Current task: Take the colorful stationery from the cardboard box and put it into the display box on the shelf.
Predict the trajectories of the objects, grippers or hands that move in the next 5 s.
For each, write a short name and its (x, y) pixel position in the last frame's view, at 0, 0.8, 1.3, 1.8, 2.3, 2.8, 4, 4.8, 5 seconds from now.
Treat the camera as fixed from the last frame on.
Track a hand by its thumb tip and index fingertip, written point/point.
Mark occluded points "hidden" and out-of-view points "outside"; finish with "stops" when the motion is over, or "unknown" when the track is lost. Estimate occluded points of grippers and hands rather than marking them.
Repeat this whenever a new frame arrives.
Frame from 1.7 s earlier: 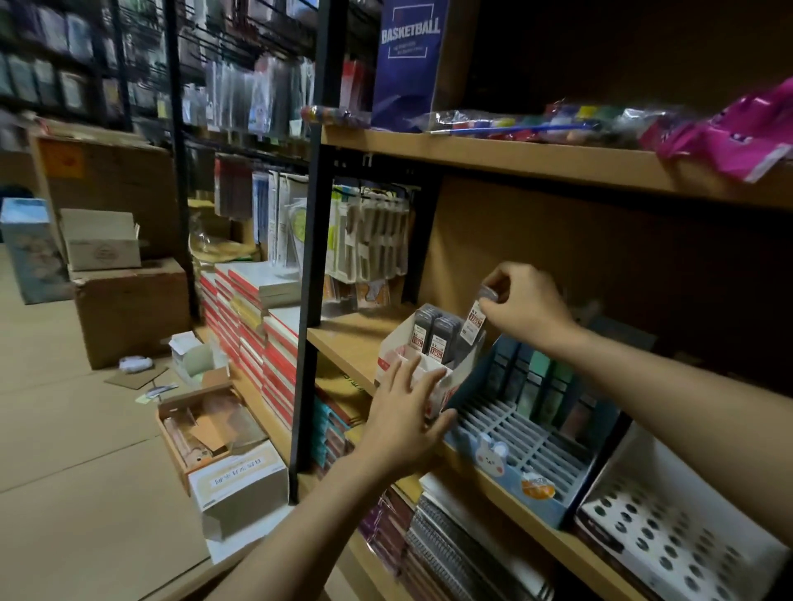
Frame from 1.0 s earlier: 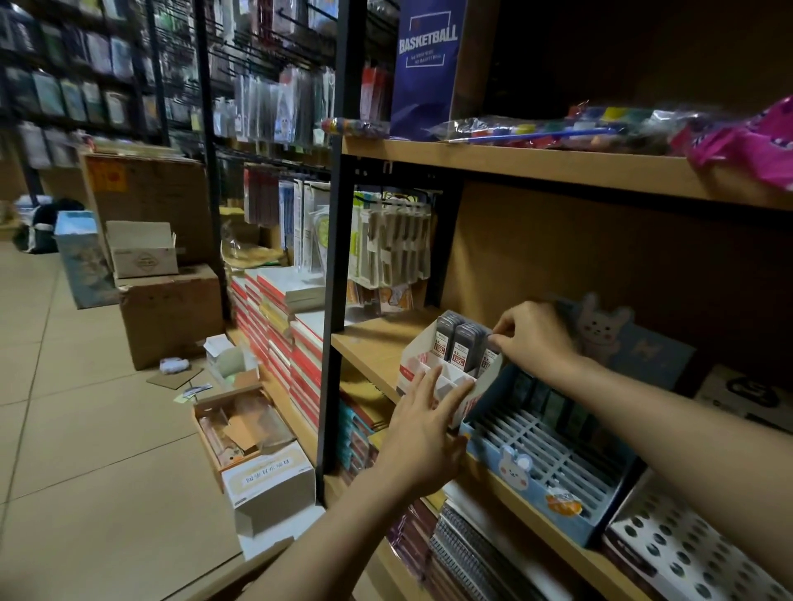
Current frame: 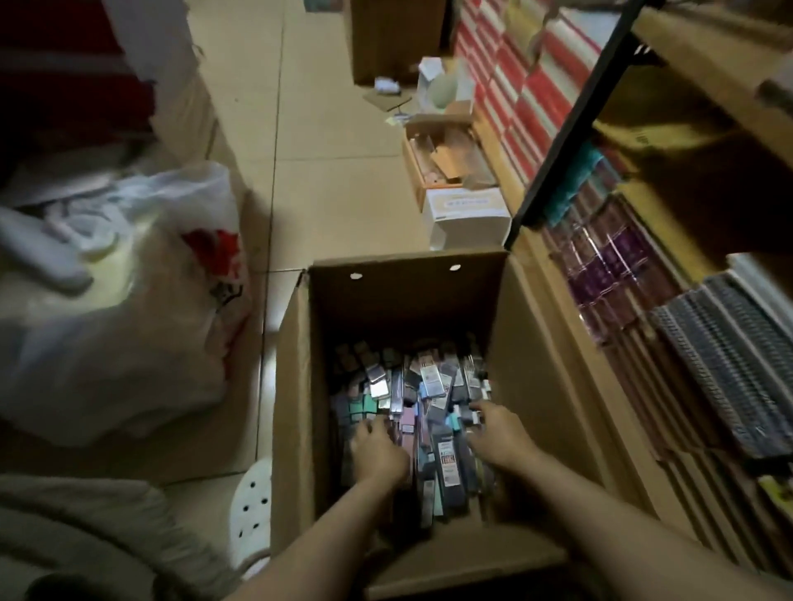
black pencil lead case: (449, 468) (472, 453) (407, 419) (416, 424) (517, 324) outside outside outside outside
black pencil lead case: hidden (395, 419) (392, 420) (402, 425) (499, 313) outside outside outside outside
blue pencil lead case: hidden (458, 460) (458, 460) (461, 454) (560, 338) outside outside outside outside
left hand: (400, 444)/(384, 414) (399, 409)/(394, 410) (413, 422)/(401, 405) (422, 426)/(406, 409) (516, 336)/(507, 315) outside outside outside outside
right hand: (464, 436)/(468, 407) (467, 431)/(472, 423) (438, 413)/(444, 408) (455, 448)/(463, 422) (543, 314)/(566, 279) outside outside outside outside

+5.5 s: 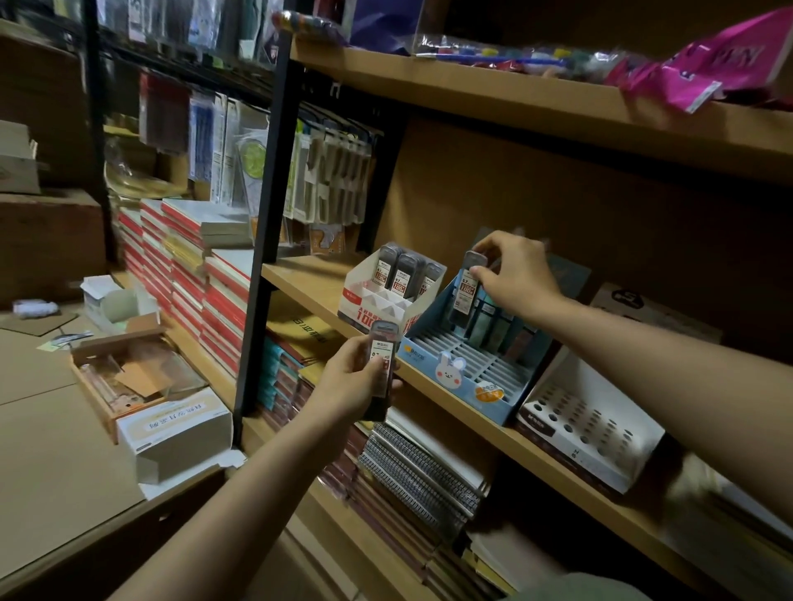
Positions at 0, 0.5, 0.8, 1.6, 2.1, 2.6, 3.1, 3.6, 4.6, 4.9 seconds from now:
black pencil lead case: (467, 289) (435, 258) (424, 282) (425, 280) hidden hidden hidden hidden hidden hidden
black pencil lead case: (380, 366) (350, 338) (346, 339) (413, 262) (429, 266) (419, 287) (421, 290) (425, 280) stops
left hand: (380, 354)/(383, 334) (362, 339)/(348, 311) (357, 341)/(345, 313) (379, 318)/(369, 283) (399, 341)/(395, 288) (403, 348)/(401, 292) (404, 354)/(405, 295) (359, 384)/(368, 351) outside outside
right hand: (472, 263)/(474, 248) (444, 234)/(447, 225) (428, 264)/(431, 258) (433, 242)/(433, 225) (436, 245)/(436, 233) (421, 272)/(428, 263) (422, 275)/(428, 263) (399, 320)/(392, 311) outside outside

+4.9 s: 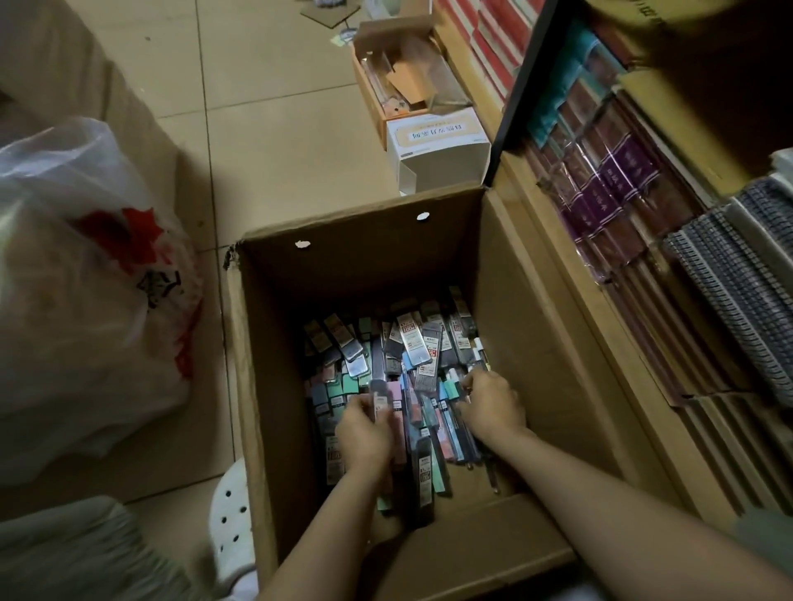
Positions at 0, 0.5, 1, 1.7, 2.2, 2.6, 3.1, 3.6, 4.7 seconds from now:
black pencil lead case: (382, 411) (374, 403) (384, 397) (435, 267) outside hidden outside outside hidden
pink pencil lead case: (398, 421) (398, 421) (393, 424) (473, 358) hidden hidden outside outside hidden
blue pencil lead case: hidden hidden hidden (505, 293) outside hidden hidden outside outside
left hand: (384, 401)/(378, 399) (384, 405)/(373, 394) (403, 403)/(384, 392) (473, 301)/(463, 285) unknown
right hand: (461, 399)/(464, 378) (413, 404)/(430, 393) (437, 406)/(447, 413) (505, 290)/(494, 310) outside unknown

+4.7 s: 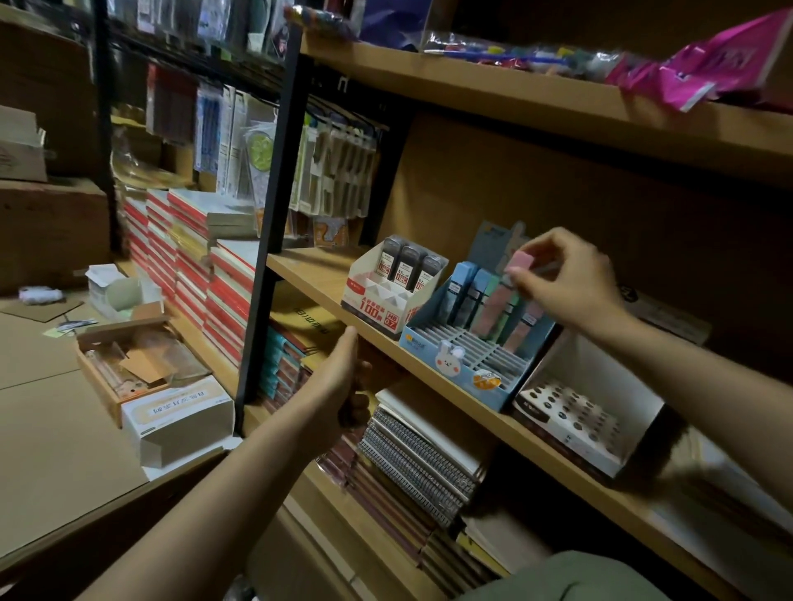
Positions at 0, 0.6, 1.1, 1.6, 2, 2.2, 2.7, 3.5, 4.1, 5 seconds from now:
black pencil lead case: hidden (388, 373) (401, 373) (410, 352) (417, 283) (437, 236) (424, 264) (426, 272) stops
pink pencil lead case: (502, 294) (533, 317) (533, 327) stops
left hand: (355, 330)/(378, 370) (395, 354)/(403, 358) (406, 368)/(414, 358) (411, 351)/(416, 335) (390, 317)/(384, 294) (394, 320)/(390, 274) (402, 331)/(400, 279) (308, 415)/(310, 415) outside outside
right hand: (510, 271)/(520, 252) (536, 300)/(543, 289) (541, 301)/(549, 295) (451, 311)/(450, 298) (431, 250)/(435, 239) (444, 207)/(449, 200) (423, 241)/(426, 232) (316, 378)/(316, 378) outside outside

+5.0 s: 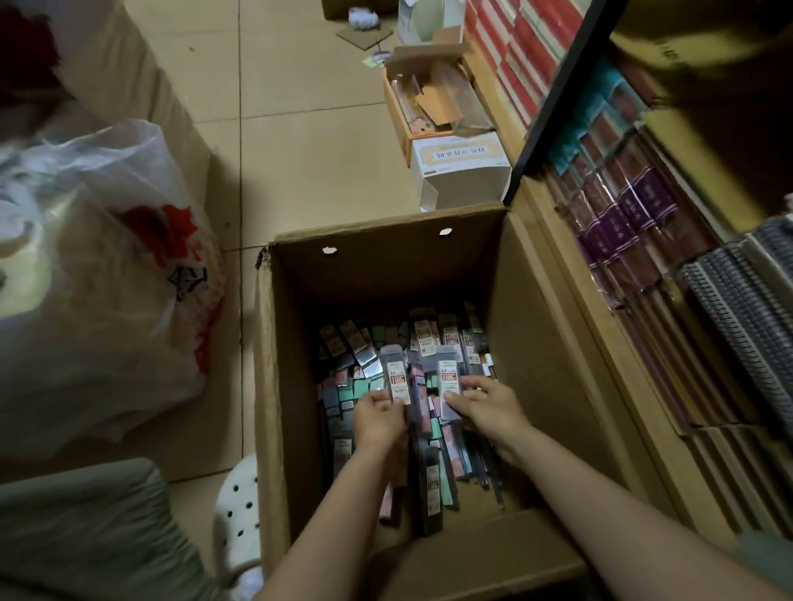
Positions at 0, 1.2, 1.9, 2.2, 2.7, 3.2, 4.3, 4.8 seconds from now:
black pencil lead case: (396, 382) (368, 395) (591, 216) outside outside outside outside outside
black pencil lead case: (449, 382) (384, 389) (619, 241) outside outside outside outside outside
pink pencil lead case: hidden (423, 397) outside hidden hidden hidden hidden hidden
left hand: (396, 400)/(391, 395) (389, 395)/(371, 394) (607, 261)/(595, 232) outside outside outside outside outside
right hand: (443, 397)/(451, 382) (419, 413)/(426, 414) (704, 227)/outside unknown

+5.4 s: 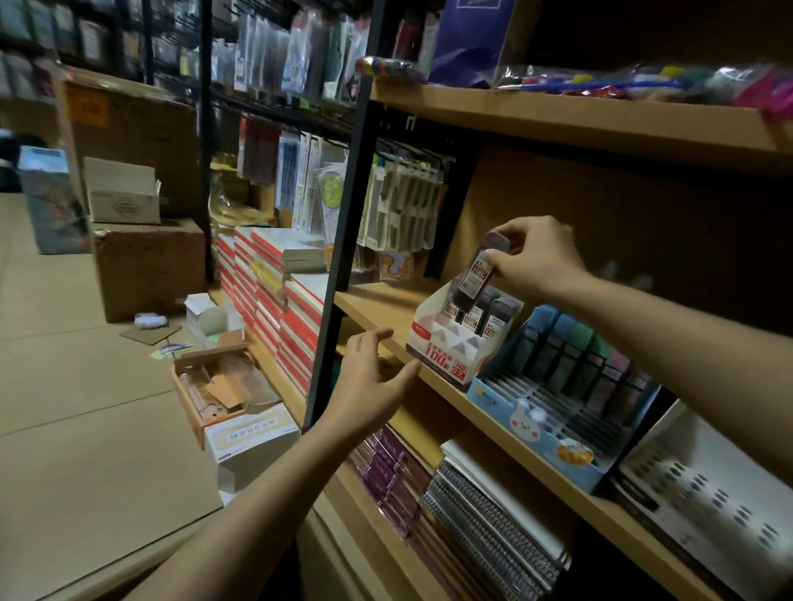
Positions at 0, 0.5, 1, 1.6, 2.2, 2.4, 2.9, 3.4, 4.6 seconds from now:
black pencil lead case: (473, 271) (450, 296) (449, 303) (463, 301) hidden hidden hidden hidden hidden
black pencil lead case: (478, 273) (453, 296) (452, 304) (466, 304) hidden hidden hidden hidden hidden
left hand: (420, 356)/(394, 322) (468, 330)/(426, 301) (469, 334)/(423, 305) (380, 416)/(383, 399) outside outside outside outside outside
right hand: (484, 251)/(487, 237) (454, 278)/(458, 276) (448, 292)/(455, 274) (417, 344)/(408, 332) outside outside outside outside outside

